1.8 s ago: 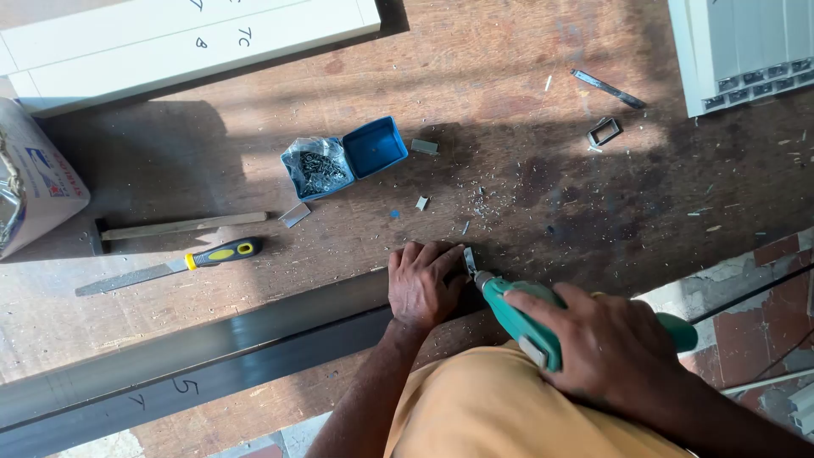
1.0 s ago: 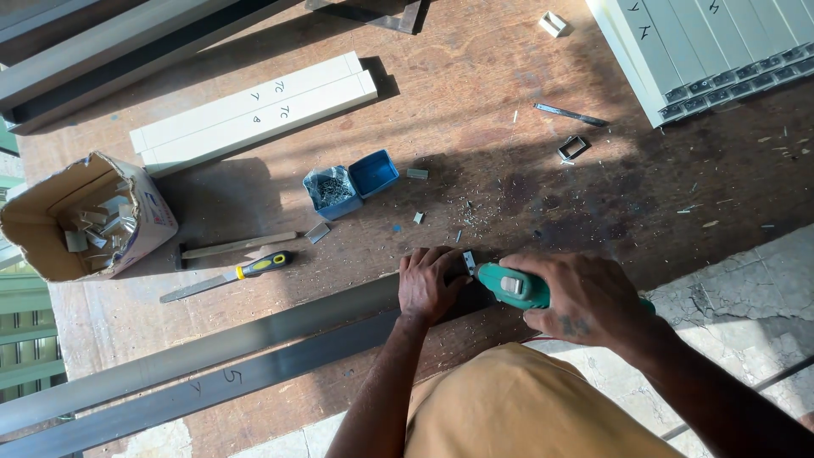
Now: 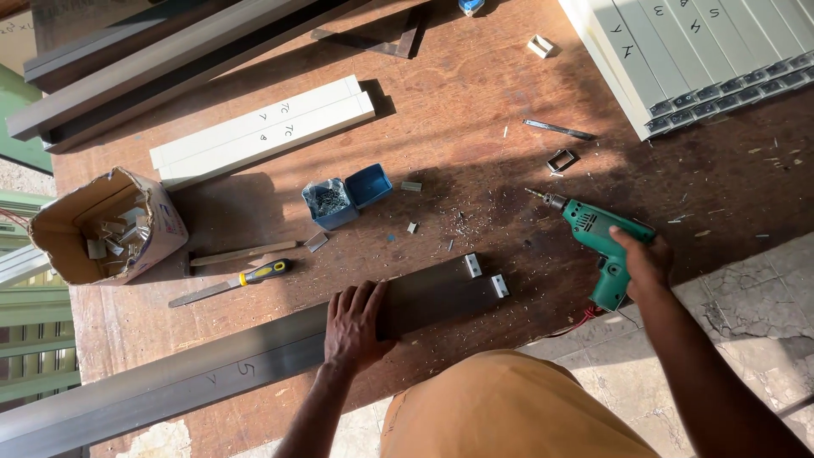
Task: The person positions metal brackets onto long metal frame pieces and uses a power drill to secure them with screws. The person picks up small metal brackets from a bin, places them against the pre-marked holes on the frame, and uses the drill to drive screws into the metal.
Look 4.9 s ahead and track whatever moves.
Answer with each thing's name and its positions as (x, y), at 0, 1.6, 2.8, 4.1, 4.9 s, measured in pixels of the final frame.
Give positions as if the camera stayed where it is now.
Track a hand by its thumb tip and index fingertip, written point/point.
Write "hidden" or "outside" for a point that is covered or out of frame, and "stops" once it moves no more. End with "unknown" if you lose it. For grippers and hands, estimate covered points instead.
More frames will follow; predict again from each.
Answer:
green power drill: (605, 237) (608, 238) (606, 231) (601, 221) (604, 225)
long dark metal bar marked 5 Y: (254, 370) (104, 312) (290, 333) (318, 310) (318, 310)
long dark metal bar: (242, 343) (105, 335) (313, 354) (339, 329) (339, 329)
left hand: (396, 343)/(380, 279) (25, 371)/outside (182, 372)/(144, 379) (314, 178)/(318, 175) (323, 188)/(327, 191)
right hand: (614, 230)/(631, 228) (592, 276)/(651, 234) (590, 269)/(651, 224) (585, 261)/(646, 217) (586, 261)/(650, 216)

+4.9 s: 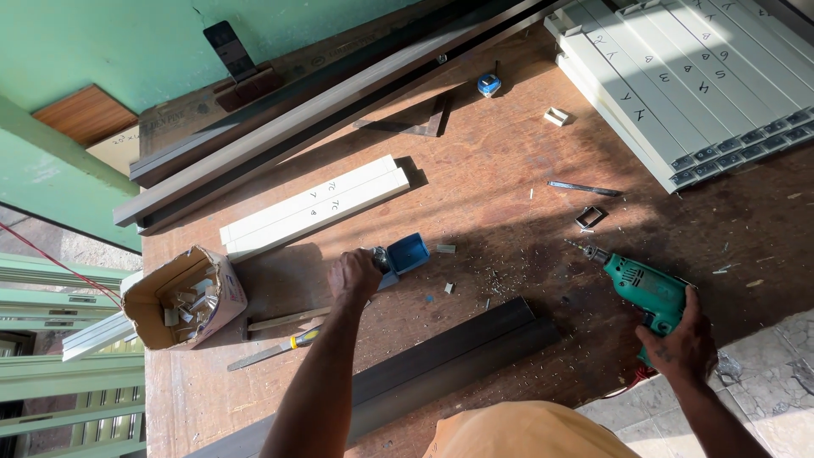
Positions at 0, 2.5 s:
green power drill: (646, 288) (629, 409)
left hand: (368, 263)/(371, 266) (538, 348)/(529, 333)
right hand: (633, 326)/(693, 277) outside/(623, 382)

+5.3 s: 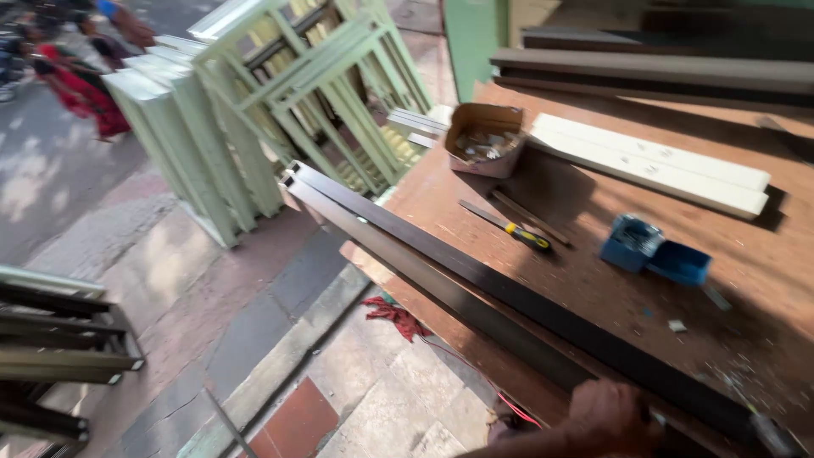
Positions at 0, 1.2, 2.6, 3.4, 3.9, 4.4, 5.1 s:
long dark metal bar: (464, 303) (495, 322) (506, 327) (516, 330) (506, 323) (503, 321) (497, 319)
left hand: (645, 412)/(627, 398) outside/(726, 454) outside/(723, 457) outside/(724, 451) outside/(724, 452) (690, 438)/(696, 399) (628, 439)/(643, 396)

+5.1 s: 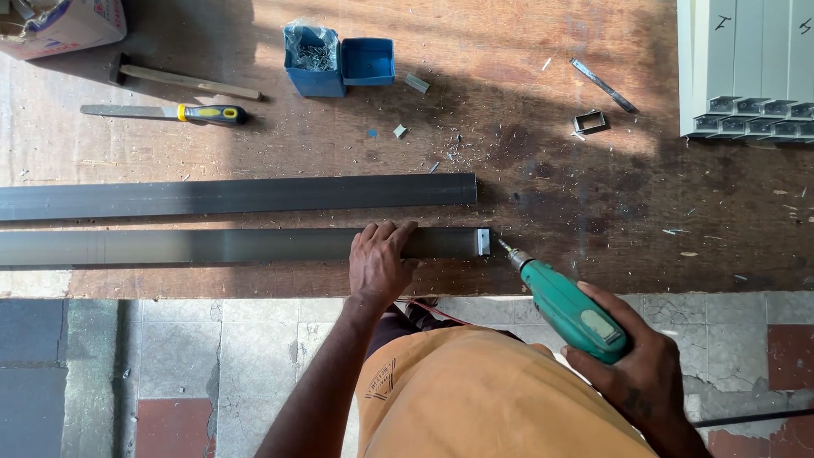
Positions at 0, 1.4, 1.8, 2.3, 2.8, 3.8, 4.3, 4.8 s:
green power drill: (570, 309) (570, 316) (570, 317) (573, 315) (558, 317) (540, 333) (543, 330) (569, 309)
long dark metal bar: (242, 246) (233, 250) (261, 247) (264, 247) (242, 249) (224, 248) stops
left hand: (416, 265)/(411, 222) (414, 266)/(408, 223) (413, 263)/(410, 222) (410, 263)/(407, 222) (407, 257)/(401, 220) (417, 230)/(430, 214) (426, 228)/(438, 212) (459, 253)/(452, 219)
right hand: (566, 352)/(584, 288) (569, 359)/(586, 291) (568, 361)/(588, 296) (562, 362)/(587, 299) (561, 363)/(578, 298) (551, 384)/(558, 307) (554, 382)/(563, 306) (566, 365)/(588, 291)

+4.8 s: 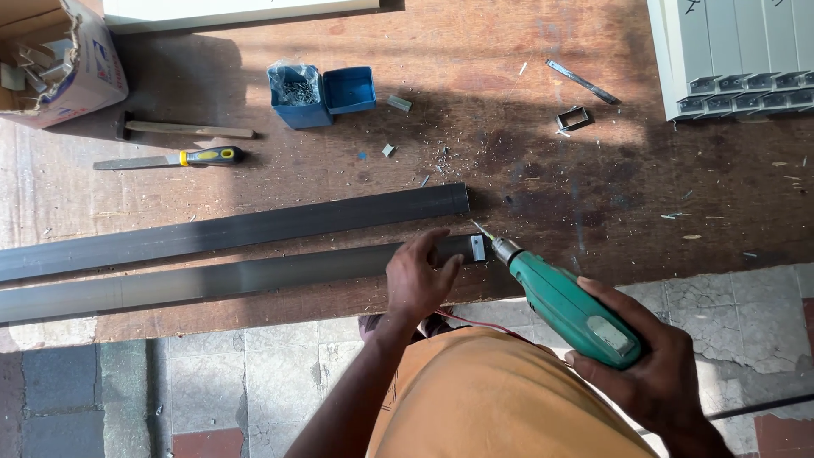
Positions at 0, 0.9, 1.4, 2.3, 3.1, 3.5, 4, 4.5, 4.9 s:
green power drill: (570, 307) (540, 310) (537, 302) (554, 300) (496, 295) (467, 291) (466, 291) (477, 271) (465, 263)
long dark metal bar: (242, 276) (273, 270) (279, 270) (226, 278) (161, 293) stops
small silver metal bracket: (478, 248) (483, 254) (484, 257) (484, 248) (450, 265) stops
left hand: (459, 262)/(449, 229) (475, 272)/(474, 239) (474, 270)/(474, 238) (472, 267)/(472, 234) (363, 223)/(371, 205) (357, 199)/(361, 204) (346, 174)/(358, 187) (305, 146)/(309, 144) (78, 54)/(41, 54)
right hand: (572, 363)/(587, 286) (543, 358)/(532, 276) (540, 336)/(524, 275) (566, 347)/(556, 268) (498, 354)/(511, 269) (459, 347)/(486, 262) (461, 343)/(488, 264) (483, 306)/(496, 241) (466, 282)/(485, 221)

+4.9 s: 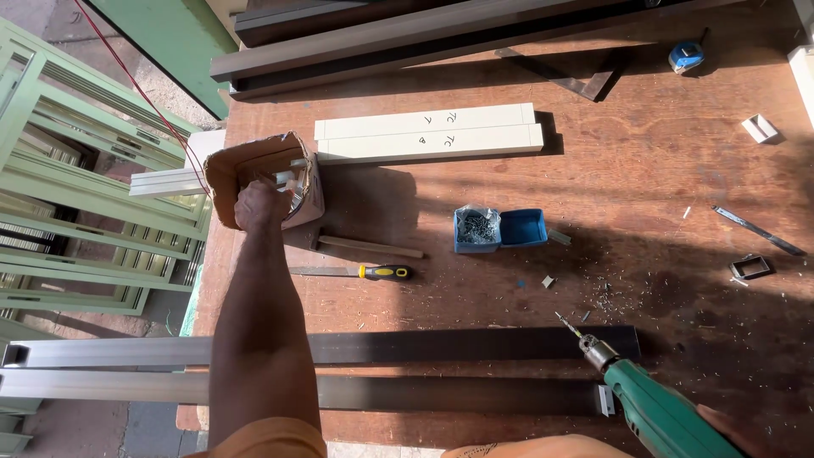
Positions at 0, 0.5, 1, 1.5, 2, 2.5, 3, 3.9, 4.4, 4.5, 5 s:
green power drill: (661, 413) (666, 406) (690, 433) (739, 457) outside outside outside outside outside outside (738, 426)
long dark metal bar marked 5 Y: (324, 349) (324, 349) (324, 349) (324, 349) (324, 349) (324, 349) (324, 349) (344, 357) (342, 360) (343, 355) (349, 354)
small silver metal bracket: hidden hidden (472, 295) (584, 294) (592, 299) (590, 298) (613, 316) (566, 342) (574, 342) stops
small silver metal bracket: hidden hidden (466, 293) (499, 276) stops
left hand: (292, 185)/(265, 185) (265, 189)/(257, 183) (465, 294)/(458, 287) (510, 299)/(506, 291) (575, 298)/(585, 283) (581, 300)/(585, 277) (614, 321)/(618, 304) (550, 366)/(543, 317) (580, 364)/(558, 325) (575, 360)/(558, 323) (564, 358)/(561, 322)
right hand: (669, 439)/(679, 368) (676, 441)/(687, 369) outside/(717, 409) outside/(766, 438) outside outside outside outside/(803, 448) outside/(799, 446) outside/(795, 444) outside/(763, 407)

